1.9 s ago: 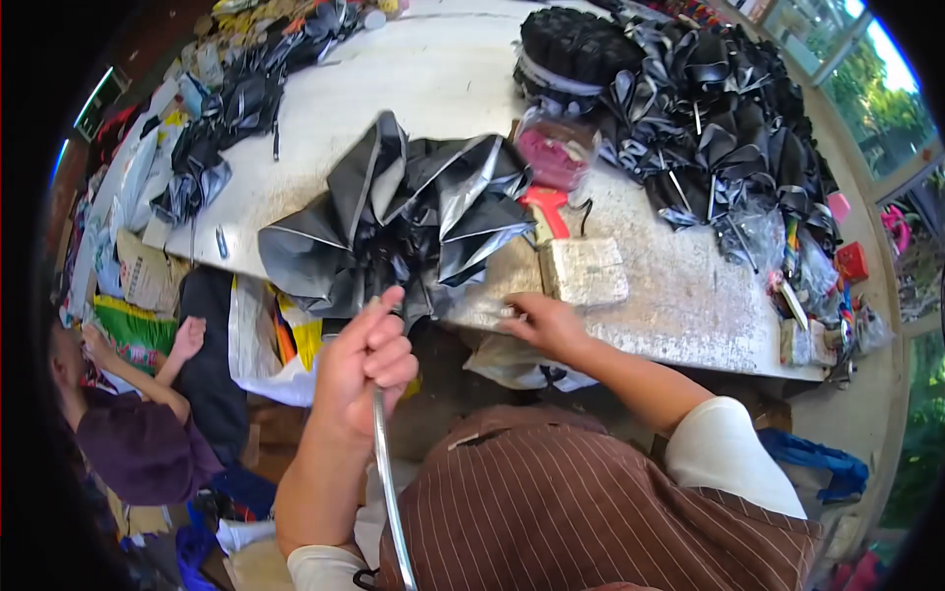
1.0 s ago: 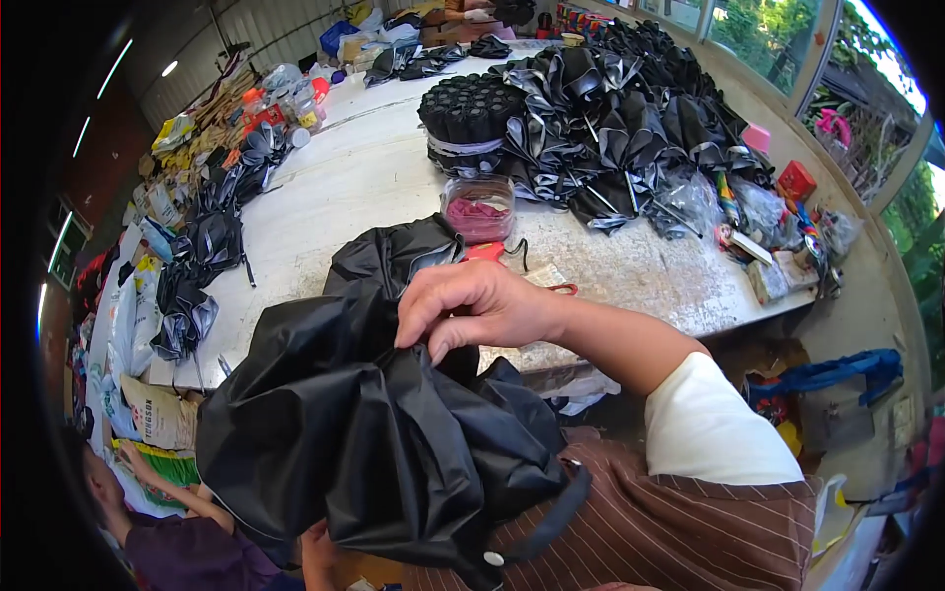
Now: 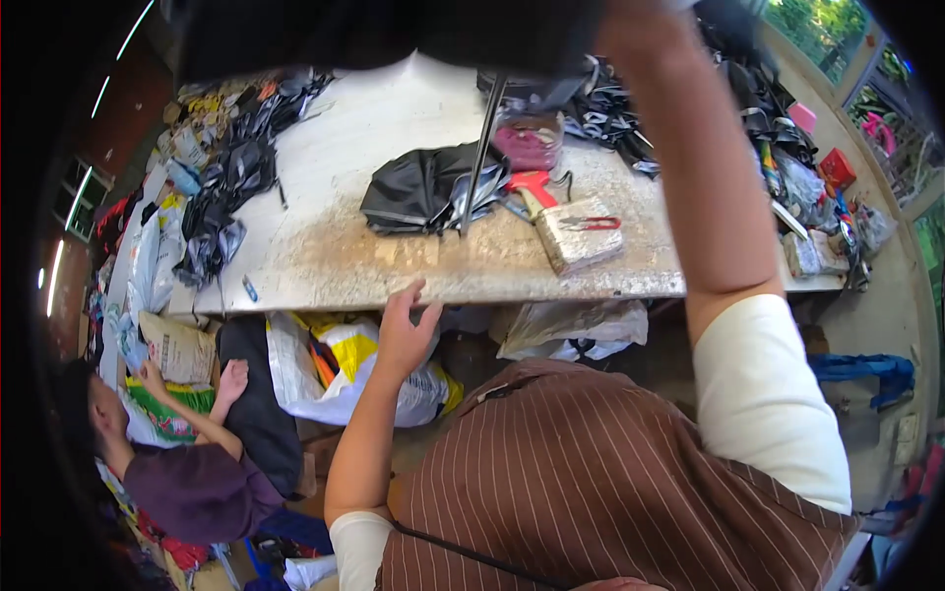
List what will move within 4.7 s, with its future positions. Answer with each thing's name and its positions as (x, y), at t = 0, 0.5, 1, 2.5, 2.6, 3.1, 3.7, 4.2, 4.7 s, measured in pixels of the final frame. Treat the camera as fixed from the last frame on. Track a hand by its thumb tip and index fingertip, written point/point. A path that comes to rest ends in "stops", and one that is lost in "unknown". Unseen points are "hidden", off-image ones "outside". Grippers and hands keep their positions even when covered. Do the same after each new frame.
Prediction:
black and silver folding umbrella: (428, 37) (633, 19) (680, 83) hidden hidden hidden hidden hidden hidden
black and silver folding umbrella: (431, 189) (431, 189) (451, 164) outside outside outside outside (444, 222) (453, 223)
left hand: (434, 303)/(423, 275) (430, 260)/(420, 263) (447, 223)/(457, 227) (514, 235)/(527, 228) (507, 220)/(516, 208) (546, 245)/(566, 219) (471, 258)/(485, 214) (529, 323)/(553, 317) (477, 316)/(489, 315)
right hand: outside (699, 41)/(686, 35) (666, 75)/(662, 59) (525, 23)/(502, 33) outside outside outside (527, 273)/(533, 288) (589, 235)/(581, 218)

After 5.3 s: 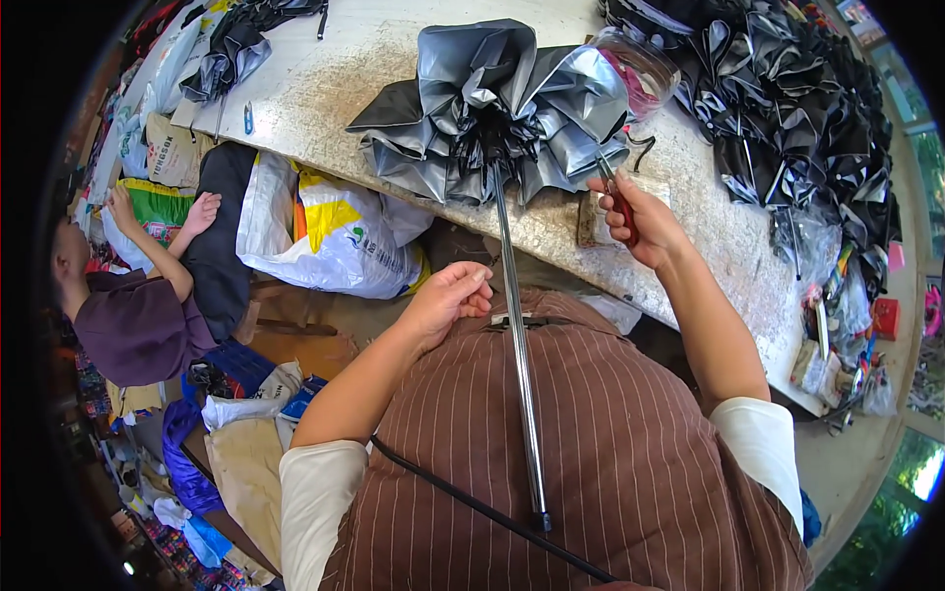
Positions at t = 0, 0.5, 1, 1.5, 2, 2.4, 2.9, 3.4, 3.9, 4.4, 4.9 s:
black and silver folding umbrella: (495, 126) (495, 126) (495, 126) (495, 126) (478, 58) (469, 135) (464, 137) (461, 141) (461, 141) (461, 141) (458, 129)
red thread snips: (616, 197) (591, 220) (572, 204) (601, 156) (596, 183) (592, 204) (557, 145) (557, 190) (547, 191) (548, 185) (621, 197)
right hand: (617, 171)/(591, 184) (608, 197)/(584, 211) (578, 195)/(562, 214) (617, 152)/(591, 172) (544, 265)/(555, 269) (596, 200)/(581, 212) (561, 137)/(565, 162) (572, 181)/(555, 199) (563, 187)/(547, 203) (565, 183)/(546, 196) (618, 209)/(624, 195)

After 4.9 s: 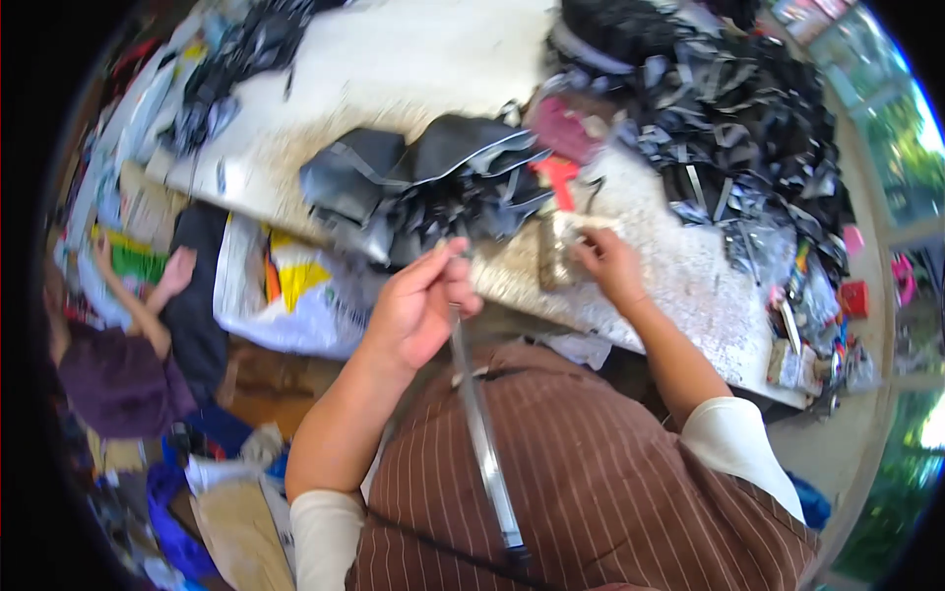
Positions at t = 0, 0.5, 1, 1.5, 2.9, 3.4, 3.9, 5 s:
black and silver folding umbrella: (428, 185) (448, 86) (419, 258) (429, 243) (396, 156) (639, 127) (663, 151) (669, 109)
red thread snips: (580, 236) (601, 248) (601, 248) (601, 248) (601, 248) (601, 248) (564, 213) hidden
left hand: (443, 242)/(467, 240) (357, 228)/(373, 226) (327, 377)/(332, 384) (320, 369)/(319, 347) (390, 295)/(378, 258) (380, 320)/(389, 310) (431, 309)/(440, 303) (435, 141)/(475, 123)
right hand: (579, 249)/(584, 234) (655, 145)/(640, 127) (613, 222)/(592, 198) (546, 202)/(544, 212) (472, 183)/(523, 73) (712, 115)/(738, 96) (569, 230)/(569, 214) (656, 252)/(634, 254)

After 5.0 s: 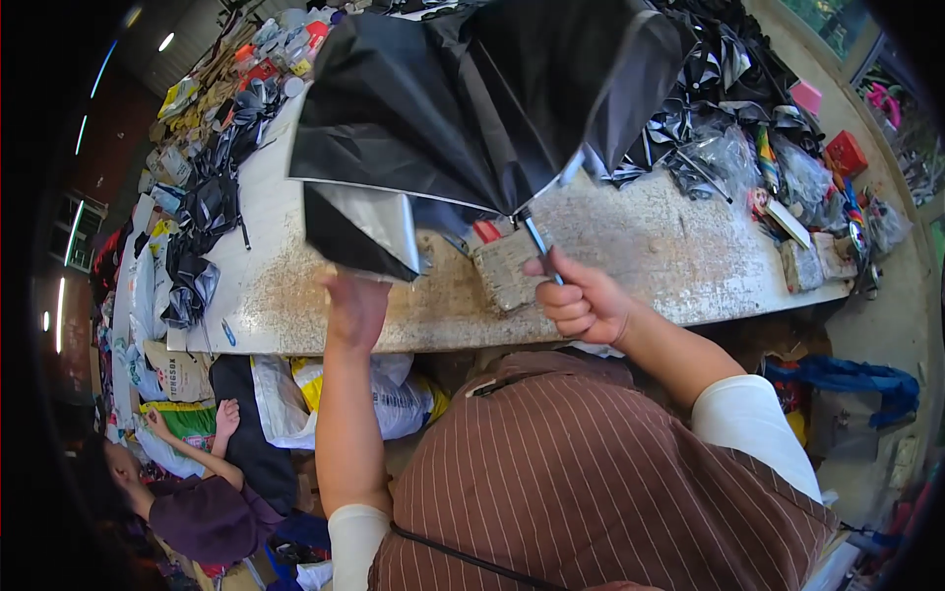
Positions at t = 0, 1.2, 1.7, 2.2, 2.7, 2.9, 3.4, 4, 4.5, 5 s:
black and silver folding umbrella: (480, 118) (530, 152) (587, 208) (587, 204) (531, 230) (558, 157) (518, 181) (557, 207) (564, 178) (551, 181)
left hand: (324, 268)/(357, 227) (398, 288)/(393, 266) (379, 298)/(372, 290) (448, 285)/(429, 272) (452, 321)/(453, 326) (359, 290)/(367, 278) (497, 260)/(489, 243) (489, 325)/(499, 293) (531, 312)/(512, 255) (353, 346)/(352, 336)
right hand: (556, 247)/(529, 263) (526, 238)/(517, 240) (600, 273)/(592, 255) (587, 272)/(583, 242) (570, 298)/(557, 285) (571, 274)/(565, 266) (559, 236)/(562, 239) (597, 221)/(594, 204) (593, 201)/(581, 178) (585, 205)/(569, 177)

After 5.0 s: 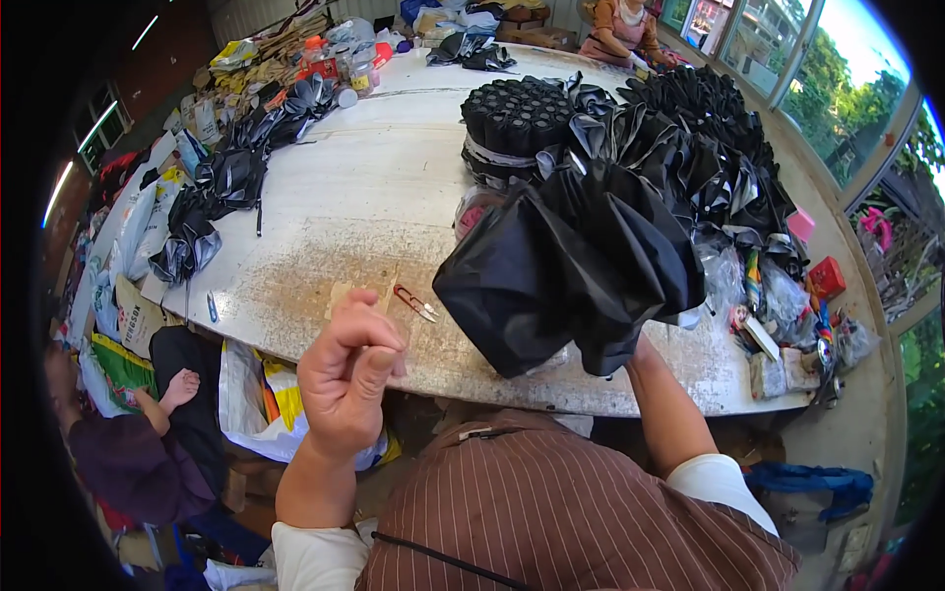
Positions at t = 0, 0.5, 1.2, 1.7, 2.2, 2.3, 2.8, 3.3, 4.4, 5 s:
black and silver folding umbrella: (573, 269) (555, 298) (548, 311) (528, 319) (546, 257) (574, 233) (438, 318) (386, 337) (367, 360) (449, 433)
left hand: (418, 360)/(417, 351) (513, 423)/(517, 405) (490, 308)/(475, 311) (466, 286)/(470, 304) (508, 428)/(526, 391) (491, 419)/(518, 397) (366, 299)/(388, 276) (316, 317)/(326, 252) (382, 391)/(353, 377) (420, 455)/(408, 438)
right hand: (598, 296)/(588, 269) (586, 303)/(578, 280) (577, 317)/(580, 307) (585, 317)/(589, 316) (604, 295)/(604, 289) (625, 271)/(627, 259) (471, 401)/(465, 401) (448, 336)/(428, 337) (469, 340)/(485, 334) (507, 422)/(504, 403)

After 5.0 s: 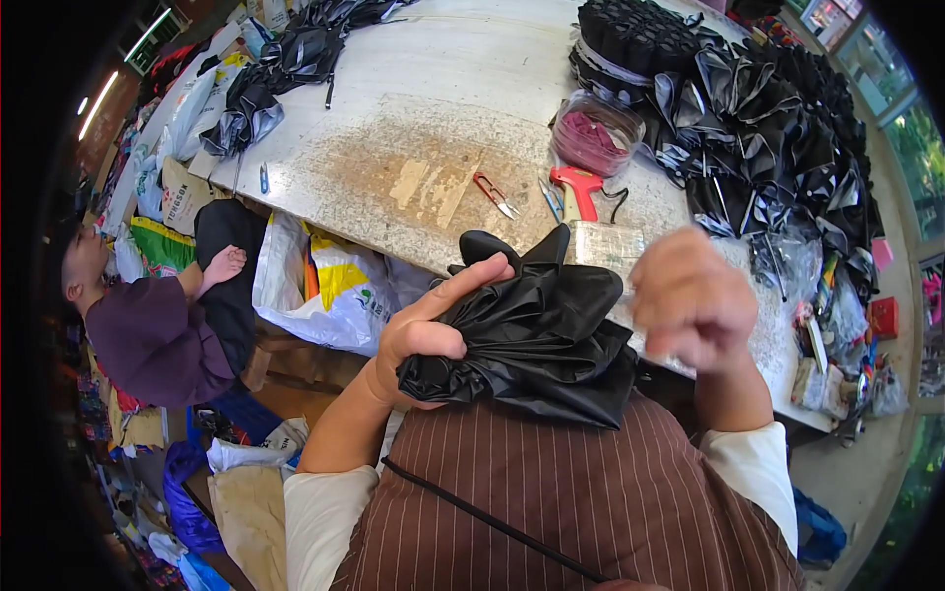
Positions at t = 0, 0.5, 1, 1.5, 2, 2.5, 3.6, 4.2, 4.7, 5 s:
black and silver folding umbrella: (524, 340) (549, 369) (491, 159) (571, 256) (520, 199) (468, 215) (483, 307) (484, 330) (492, 329) (493, 305)
left hand: (482, 359)/(475, 335) (510, 384)/(513, 360) (535, 65)/outside (626, 255)/(600, 74) (548, 176)/(483, 54) (469, 205)/(450, 131) (489, 338)/(469, 276) (488, 376)/(467, 312) (493, 374)/(486, 315) (492, 344)/(482, 290)
right hand: (612, 345)/(615, 322) (599, 371)/(614, 357) (538, 163)/(495, 126) (570, 319)/(514, 276) (556, 315)/(535, 251) (601, 261)/(602, 200) (556, 265)/(559, 245) (568, 345)/(575, 327) (564, 300)/(589, 293) (677, 278)/(695, 242)

